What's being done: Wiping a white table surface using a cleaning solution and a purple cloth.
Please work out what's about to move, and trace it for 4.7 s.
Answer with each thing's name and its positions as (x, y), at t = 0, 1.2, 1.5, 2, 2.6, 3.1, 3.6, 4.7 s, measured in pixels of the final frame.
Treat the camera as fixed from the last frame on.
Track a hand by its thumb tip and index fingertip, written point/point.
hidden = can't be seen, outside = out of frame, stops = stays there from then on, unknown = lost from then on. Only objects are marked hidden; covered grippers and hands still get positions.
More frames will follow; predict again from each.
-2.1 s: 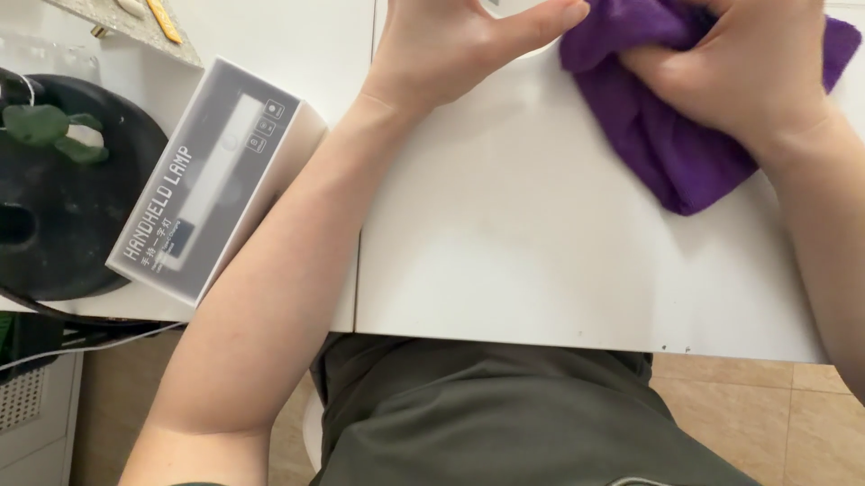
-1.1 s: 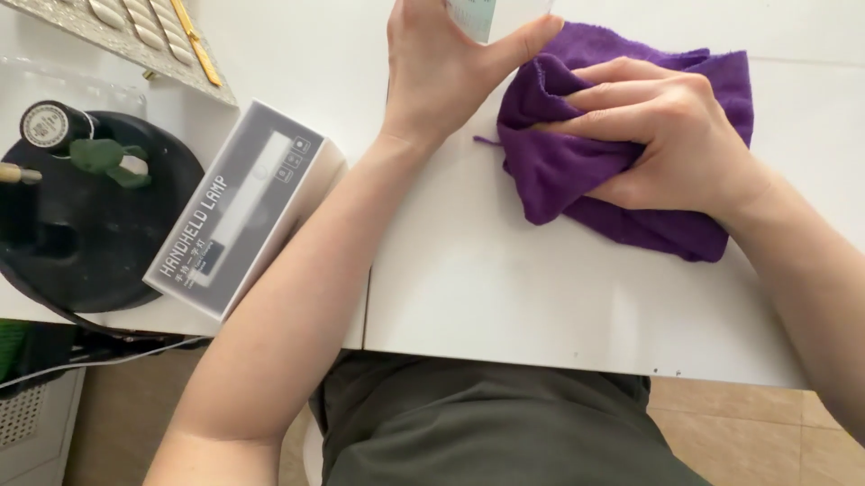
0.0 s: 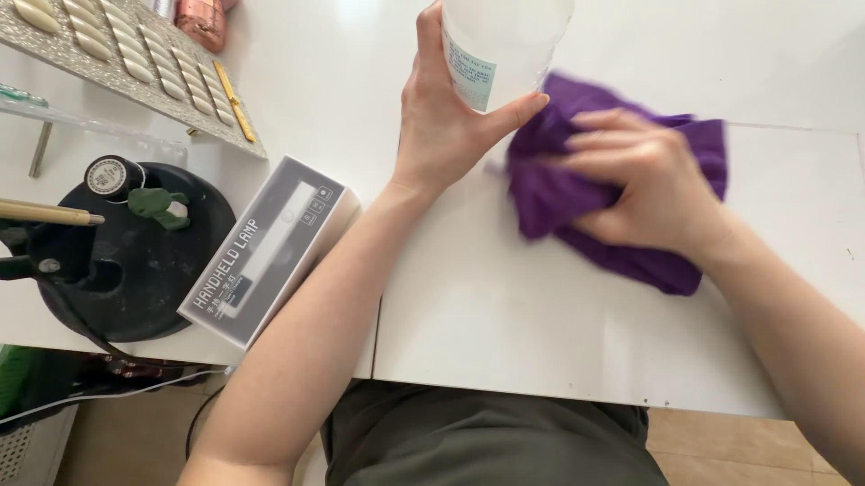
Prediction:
purple cloth: (615, 178) (596, 203) (648, 168) (647, 172) (611, 194) (627, 162) (610, 191) (635, 151)
left hand: (543, 100)/(462, 4) (544, 101)/(465, 5) (541, 101)/outside (540, 98)/outside (543, 99)/(464, 8) (544, 99)/(465, 1) (541, 97)/outside (535, 92)/outside
right hand: (573, 185)/(561, 155) (556, 227)/(541, 194) (580, 156)/(597, 137) (583, 162)/(595, 139) (572, 169)/(555, 155) (614, 131)/(627, 68) (547, 221)/(533, 150) (581, 182)/(564, 119)

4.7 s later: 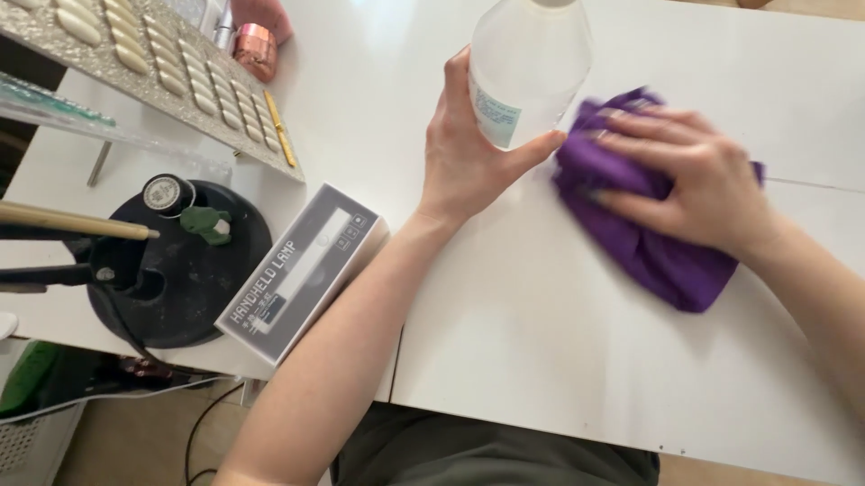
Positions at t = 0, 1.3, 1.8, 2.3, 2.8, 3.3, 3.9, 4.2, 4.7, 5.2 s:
purple cloth: (655, 198) (598, 262) (599, 264) (612, 239) (617, 230) (632, 215) (611, 240) (630, 216) (628, 223) (609, 241)
right hand: (601, 223)/(588, 164) (562, 289)/(536, 231) (562, 289)/(536, 236) (572, 250)/(556, 190) (575, 236)/(563, 181) (584, 216)/(578, 162) (575, 249)/(559, 195) (583, 230)/(570, 178) (585, 237)/(569, 186) (575, 268)/(550, 216)

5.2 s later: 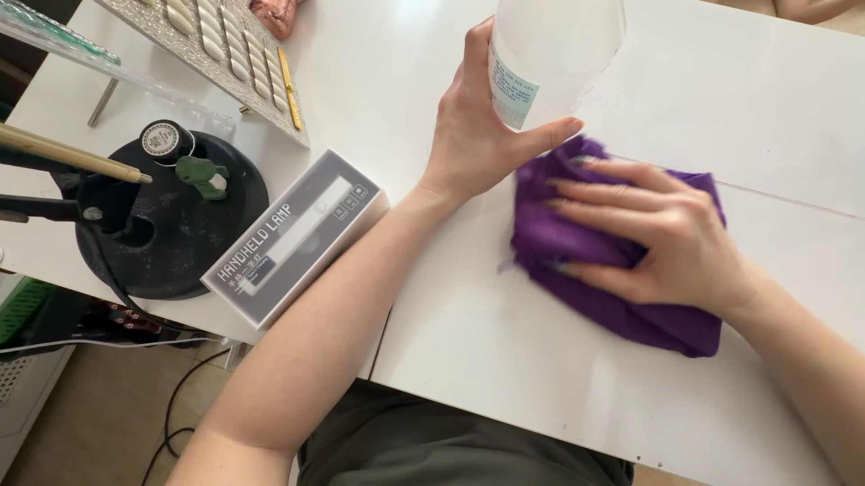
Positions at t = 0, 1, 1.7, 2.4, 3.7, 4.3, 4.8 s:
purple cloth: (618, 246) (618, 241) (620, 240) (634, 228) (628, 233) stops
right hand: (579, 269)/(559, 213) (579, 256)/(565, 196) (574, 260)/(563, 197) (578, 237)/(576, 178) (585, 243)/(575, 184) stops

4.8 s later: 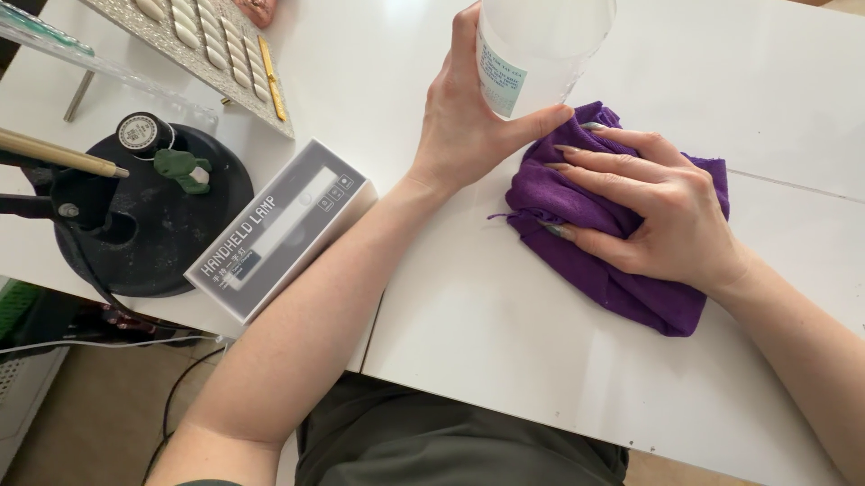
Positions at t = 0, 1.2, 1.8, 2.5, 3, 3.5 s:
right hand: (576, 232)/(565, 172) (576, 202)/(582, 151) stops

